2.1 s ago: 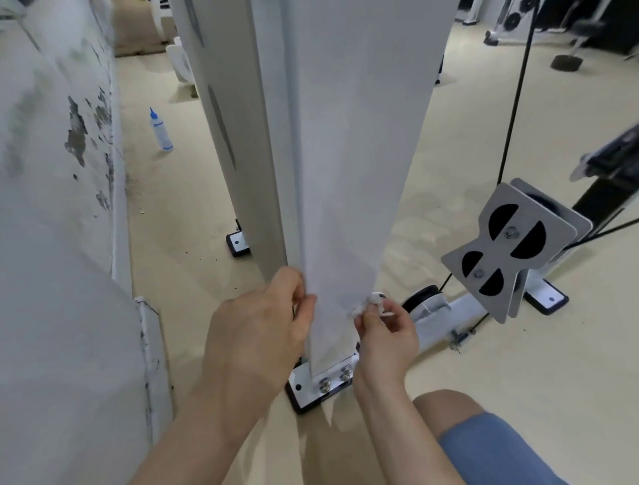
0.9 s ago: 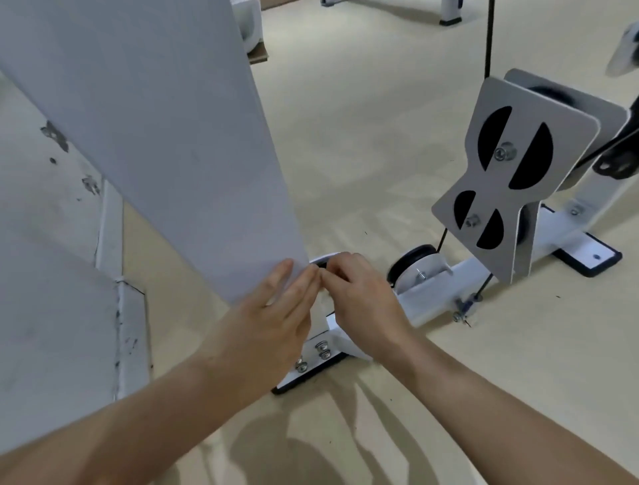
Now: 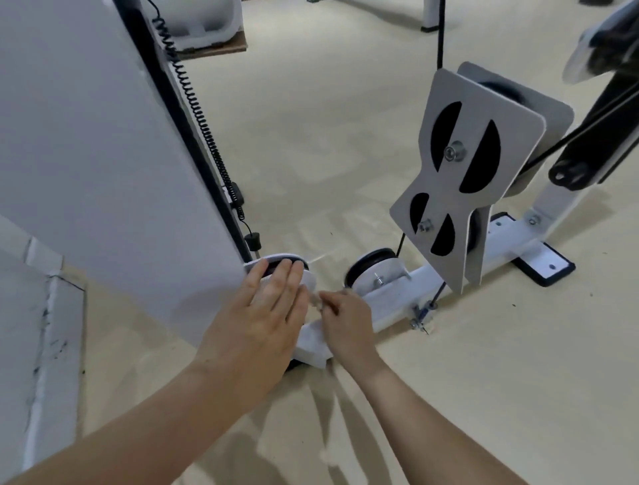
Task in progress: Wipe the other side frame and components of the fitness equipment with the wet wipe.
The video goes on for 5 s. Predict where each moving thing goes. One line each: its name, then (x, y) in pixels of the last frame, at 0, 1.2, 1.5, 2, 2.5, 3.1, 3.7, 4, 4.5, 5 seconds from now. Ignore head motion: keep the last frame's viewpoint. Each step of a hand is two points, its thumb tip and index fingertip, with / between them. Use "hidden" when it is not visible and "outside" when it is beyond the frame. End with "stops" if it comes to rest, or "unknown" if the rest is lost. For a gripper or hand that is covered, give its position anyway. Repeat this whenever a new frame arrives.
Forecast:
white wet wipe: (316, 300) (347, 276) (356, 269) (417, 268) (420, 254) (449, 136) (454, 104) (469, 83) (440, 121) (454, 158)
left hand: (291, 316)/(288, 281) (350, 330)/(349, 273) (354, 300)/(351, 263) (398, 248)/(412, 258) (385, 186)/(390, 197) (435, 135)/(450, 101) (448, 115)/(454, 96) (459, 103)/(465, 81) (423, 114)/(431, 87) (447, 163)/(443, 132)
right hand: (327, 304)/(316, 313) (371, 253)/(363, 251) (365, 258)/(355, 254) (432, 262)/(430, 260) (444, 262)/(458, 254) (569, 185)/(606, 120) (523, 116)/(518, 87) (522, 166)/(516, 162) (562, 143)/(556, 133) (574, 116)/(544, 143)

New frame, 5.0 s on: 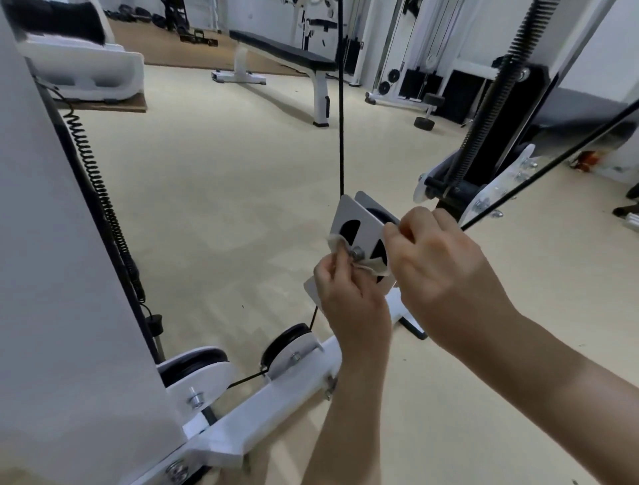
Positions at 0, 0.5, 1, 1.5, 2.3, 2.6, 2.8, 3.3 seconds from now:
white wet wipe: (353, 257) (365, 284) (344, 327) (319, 295) (351, 347) (367, 338) (370, 340) (381, 341)
left hand: (349, 261)/(344, 236) (355, 295)/(355, 278) (343, 327)/(354, 336) (311, 295)/(322, 311) (351, 357)/(356, 372) (368, 345)/(379, 355) (371, 347)/(377, 341) (371, 346)/(369, 336)
right hand: (424, 249)/(410, 259) (418, 244)/(404, 249) (412, 248)/(400, 247) (416, 259)/(398, 231) (430, 348)/(409, 330) (371, 345)/(358, 345) (374, 349)/(363, 352) (393, 348)/(394, 347)

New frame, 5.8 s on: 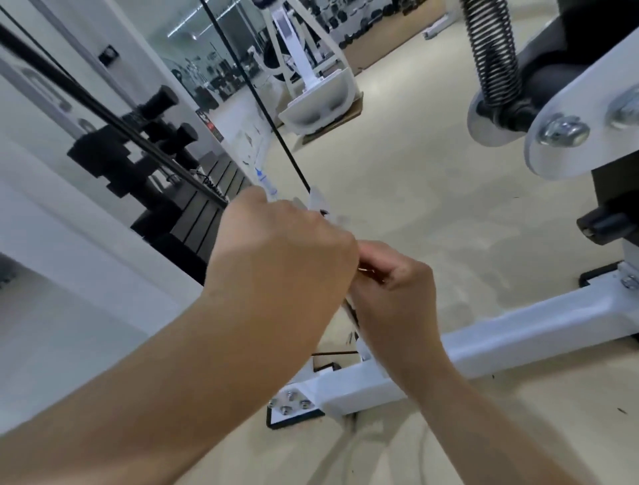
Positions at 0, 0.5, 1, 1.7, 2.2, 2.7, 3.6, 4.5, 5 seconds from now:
white wet wipe: (324, 208) (317, 210) (368, 299) (378, 288) (407, 304) (407, 336) (381, 339) (398, 316) (379, 280)
left hand: (295, 238)/(290, 262) (306, 269)/(313, 274) (323, 261)/(318, 275) (358, 288)/(352, 274) (352, 307)/(359, 265) (353, 307)/(358, 269) (358, 293)/(349, 305) (353, 299)/(355, 323) (351, 277)/(348, 298)
right hand: (341, 265)/(331, 264) (325, 218)/(307, 211) (383, 297)/(367, 292) (381, 270)/(373, 278) (400, 299)/(400, 296) (410, 345)/(423, 374) (390, 327)/(380, 308) (408, 314)/(393, 304) (388, 280)/(371, 281)

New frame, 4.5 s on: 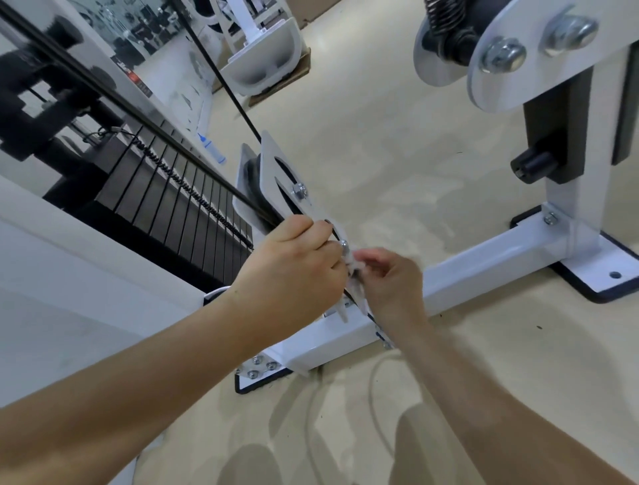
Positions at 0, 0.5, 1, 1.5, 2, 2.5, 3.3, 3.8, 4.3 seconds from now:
white wet wipe: (354, 268) (334, 234) (344, 261) (354, 284) (482, 160) (515, 66) (489, 69) (539, 90) (570, 77)
left hand: (308, 253)/(312, 276) (304, 229)/(303, 252) (311, 219)/(315, 250) (308, 235)/(311, 267) (482, 158)/(482, 161) (506, 121)/(513, 117) (481, 41)/(482, 38) (536, 114)/(521, 117) (562, 137)/(598, 83)
right hand: (363, 266)/(349, 257) (342, 233)/(326, 235) (331, 226)/(316, 222) (360, 278)/(344, 271) (483, 160)/(483, 142) (536, 69)/(524, 57) (486, 103)/(488, 92) (560, 94)/(549, 82) (599, 87)/(600, 66)

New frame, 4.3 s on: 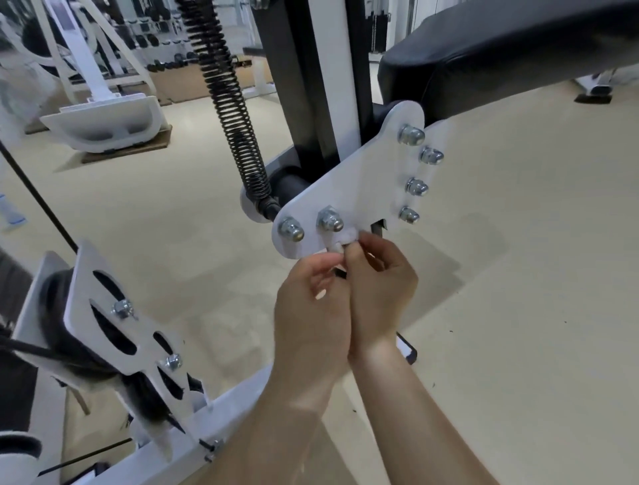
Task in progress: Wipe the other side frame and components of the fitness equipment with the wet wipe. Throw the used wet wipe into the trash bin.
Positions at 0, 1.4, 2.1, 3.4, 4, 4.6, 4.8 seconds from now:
white wet wipe: (340, 238) (360, 306) (330, 329) (246, 448) outside hidden hidden
left hand: (335, 281)/(348, 253) (290, 386)/(319, 357) (276, 419)/(298, 386) outside outside unknown
right hand: (356, 247)/(354, 236) (370, 312)/(364, 305) (347, 354)/(336, 336) (259, 441)/(247, 445) outside unknown

